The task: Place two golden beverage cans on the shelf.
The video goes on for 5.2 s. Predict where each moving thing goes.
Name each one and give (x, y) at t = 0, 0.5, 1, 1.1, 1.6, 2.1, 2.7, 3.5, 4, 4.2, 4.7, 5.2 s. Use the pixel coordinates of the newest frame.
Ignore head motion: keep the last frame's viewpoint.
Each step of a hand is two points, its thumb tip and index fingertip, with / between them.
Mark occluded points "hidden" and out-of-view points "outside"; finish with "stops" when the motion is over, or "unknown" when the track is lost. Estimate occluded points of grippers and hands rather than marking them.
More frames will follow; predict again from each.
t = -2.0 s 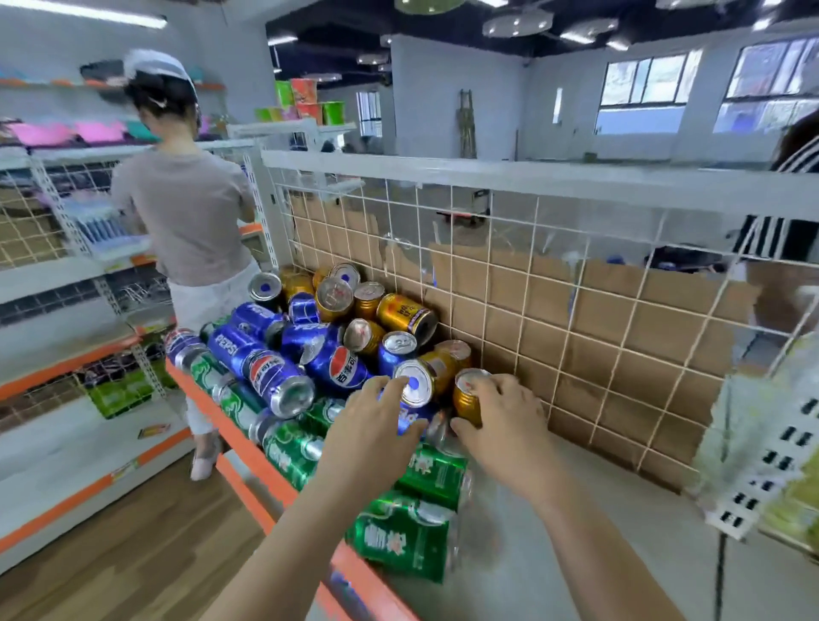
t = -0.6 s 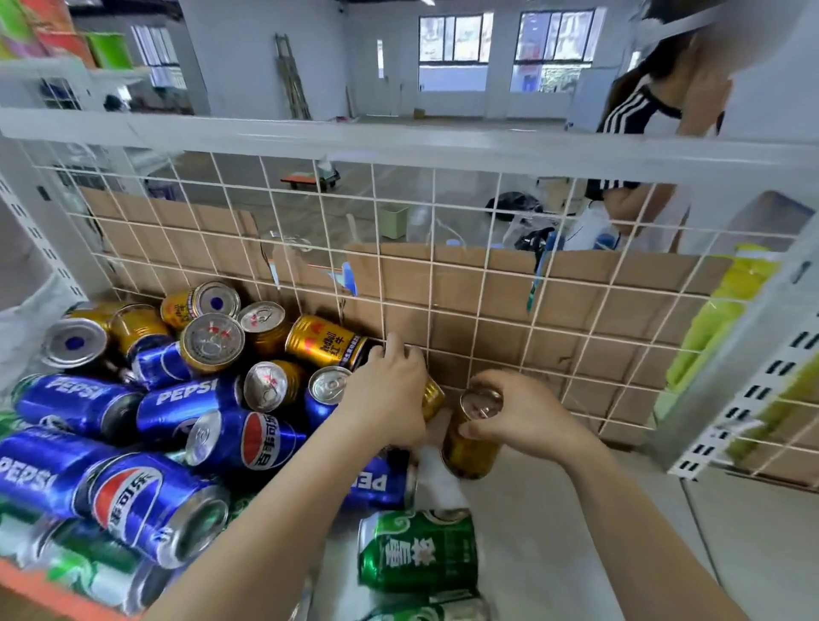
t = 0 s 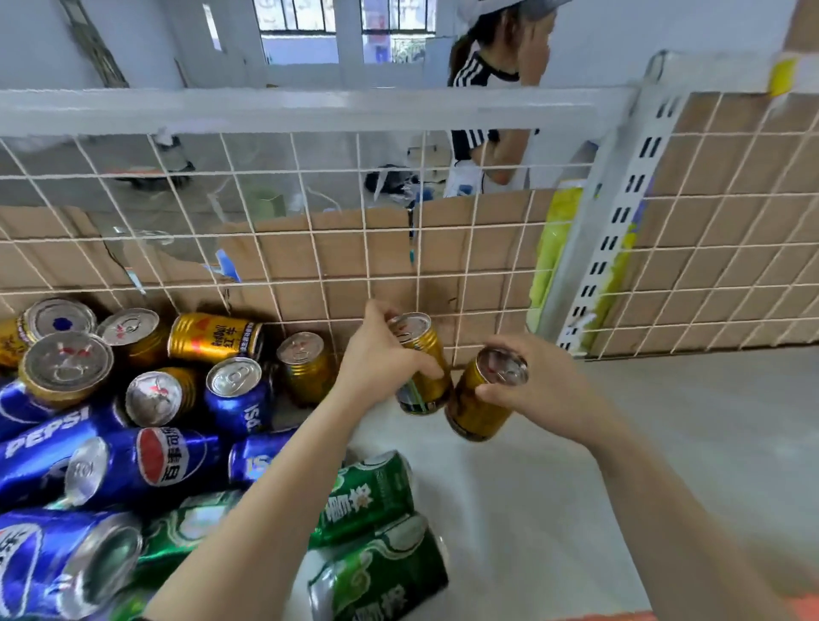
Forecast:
golden beverage can: (485, 393) outside outside outside outside outside outside outside outside outside outside outside
golden beverage can: (420, 365) (738, 447) outside outside outside outside outside outside outside outside outside outside
left hand: (443, 366)/(400, 307) (809, 426)/(734, 375) outside outside outside outside outside outside outside outside outside outside
right hand: (473, 388)/(474, 344) outside outside outside outside outside outside outside outside outside outside outside

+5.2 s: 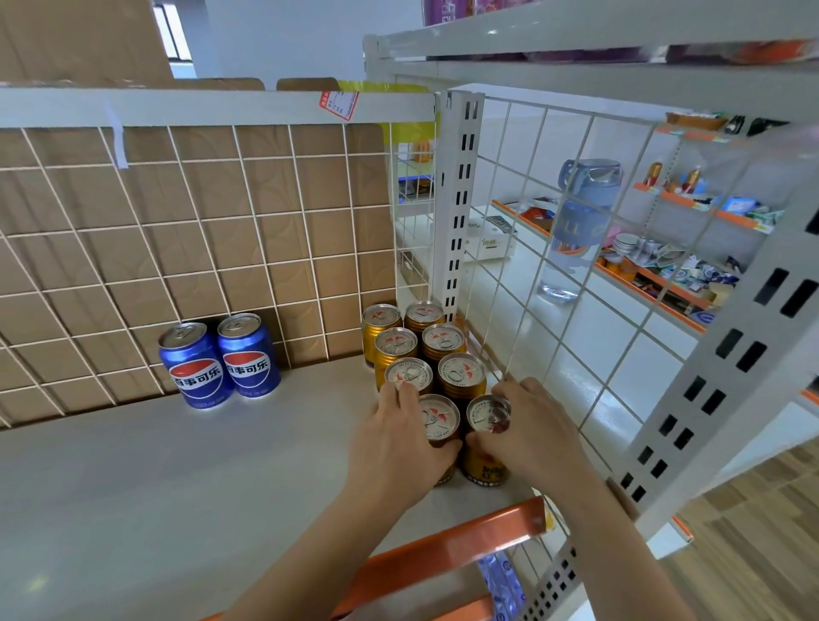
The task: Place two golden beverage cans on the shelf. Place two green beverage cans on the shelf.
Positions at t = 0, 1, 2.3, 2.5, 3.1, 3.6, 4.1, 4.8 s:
golden beverage can: (438, 438) hidden hidden hidden hidden hidden hidden (229, 405)
left hand: (465, 428)/(417, 374) outside outside outside outside outside outside outside
right hand: (460, 429)/(485, 383) outside outside outside outside outside outside outside/(35, 344)

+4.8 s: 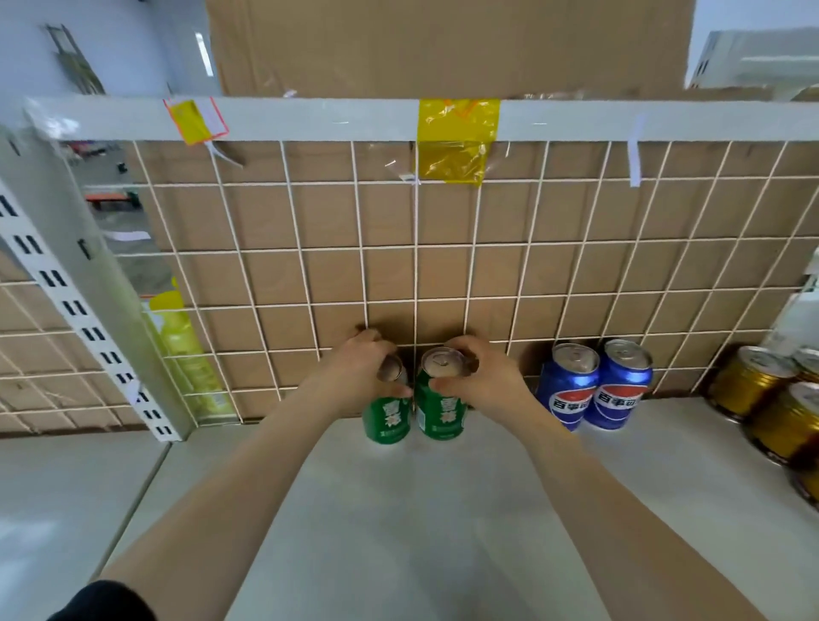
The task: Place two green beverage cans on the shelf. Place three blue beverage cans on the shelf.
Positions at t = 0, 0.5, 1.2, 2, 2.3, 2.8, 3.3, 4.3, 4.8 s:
left hand: (412, 389)/(398, 350) (398, 398)/(392, 348) (396, 395)/(373, 344) outside outside outside outside outside outside
right hand: (429, 383)/(443, 347) (422, 389)/(436, 354) (425, 388)/(441, 346) outside/(17, 508) outside outside outside outside outside

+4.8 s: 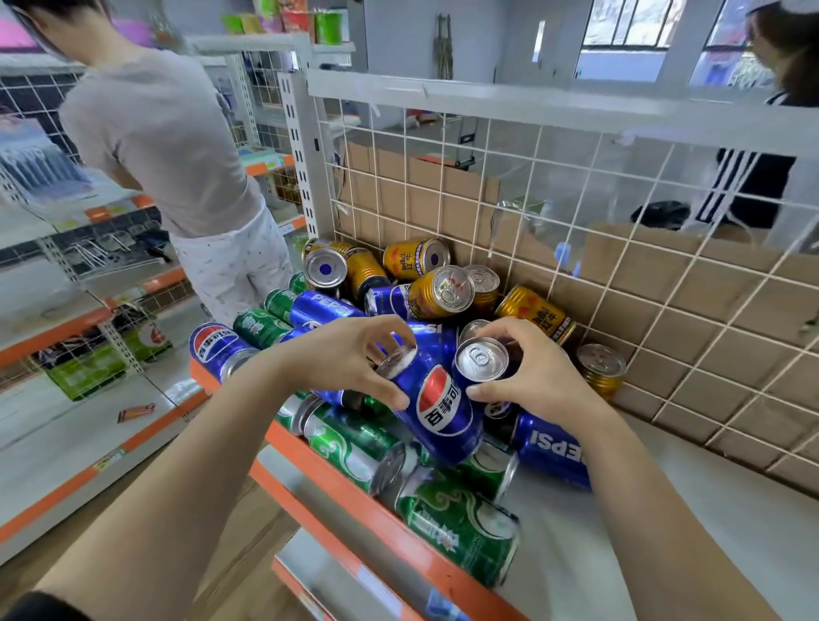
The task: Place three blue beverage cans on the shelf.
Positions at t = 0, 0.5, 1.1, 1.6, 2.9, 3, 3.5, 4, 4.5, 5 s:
blue Pepsi can: (433, 403) (443, 395) (511, 457) outside hidden hidden hidden hidden hidden hidden
blue Pepsi can: (486, 378) (498, 381) (558, 426) outside hidden hidden hidden hidden hidden hidden
left hand: (412, 406)/(421, 350) (447, 355)/(452, 326) (518, 436)/(504, 377) outside/(803, 619) unknown
right hand: (465, 393)/(475, 334) (476, 363)/(503, 333) (528, 398)/(572, 362) outside unknown

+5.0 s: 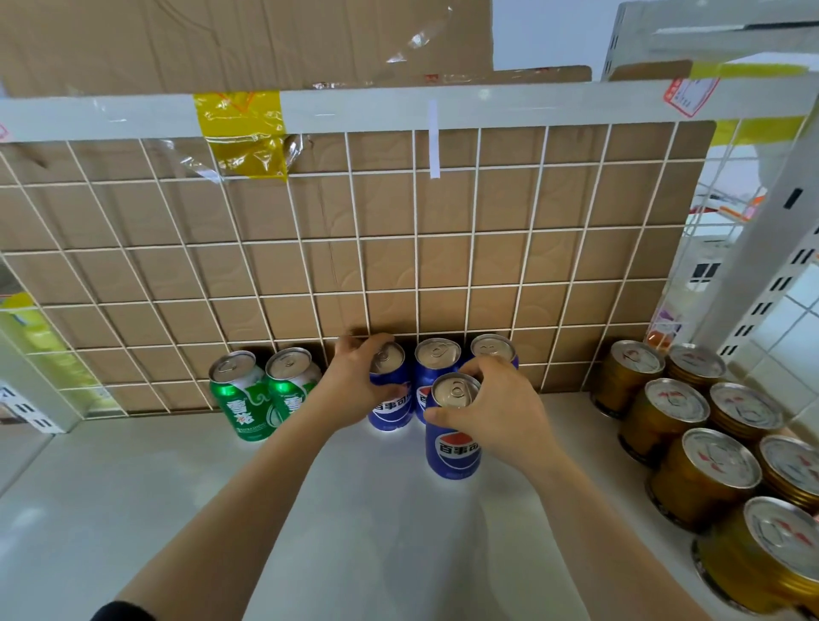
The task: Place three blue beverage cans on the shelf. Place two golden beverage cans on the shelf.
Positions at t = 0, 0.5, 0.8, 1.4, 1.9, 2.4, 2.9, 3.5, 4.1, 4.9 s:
blue Pepsi can: (453, 426) (443, 428) (409, 432) (351, 388) (356, 389) (359, 391) (358, 390) (350, 392) stops
blue Pepsi can: (436, 369) (459, 359) (461, 376) stops
blue Pepsi can: (494, 356) (516, 365) (512, 379) stops
left hand: (405, 386)/(391, 330) (415, 390)/(400, 327) (364, 369)/(377, 330) (323, 391)/(316, 342) (329, 392)/(324, 336) (368, 387)/(356, 338) (370, 392)/(348, 332) (198, 560)/(131, 491) outside outside
right hand: (422, 405)/(456, 368) (411, 406)/(444, 366) (375, 415)/(406, 370) (308, 377)/(350, 342) (332, 383)/(345, 342) (349, 387)/(355, 342) (418, 401)/(423, 361) (209, 586)/(227, 483) outside outside

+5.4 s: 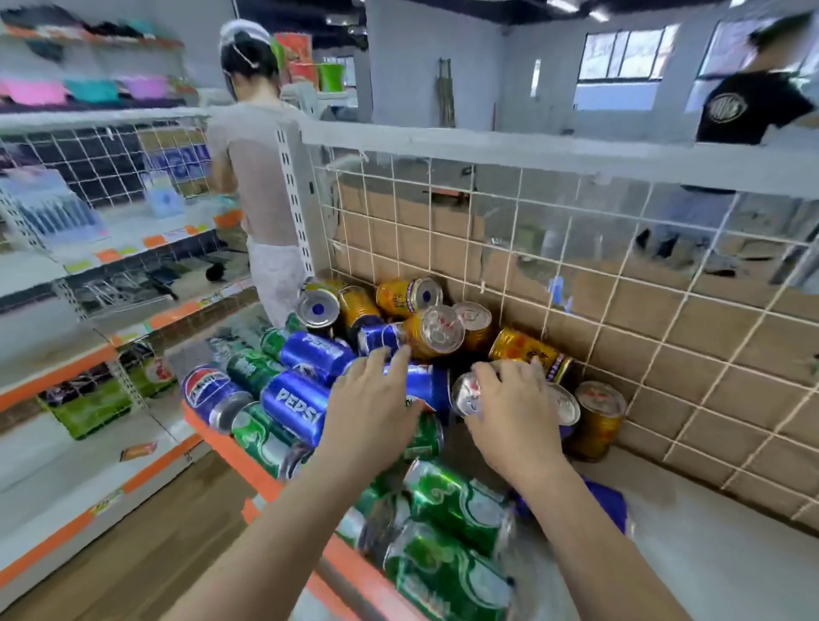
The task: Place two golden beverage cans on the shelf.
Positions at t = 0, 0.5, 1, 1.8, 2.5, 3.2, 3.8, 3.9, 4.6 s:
golden beverage can: (434, 332) (445, 331) (419, 311) (518, 489) hidden hidden hidden hidden hidden
golden beverage can: (471, 393) (475, 382) (490, 361) (608, 557) hidden hidden hidden hidden hidden
left hand: (425, 387)/(405, 329) (454, 337)/(447, 293) (447, 313)/(409, 287) (587, 494)/(525, 425) unknown
right hand: (476, 415)/(476, 373) (459, 397)/(475, 351) (473, 342)/(504, 324) (591, 471)/(638, 465) unknown

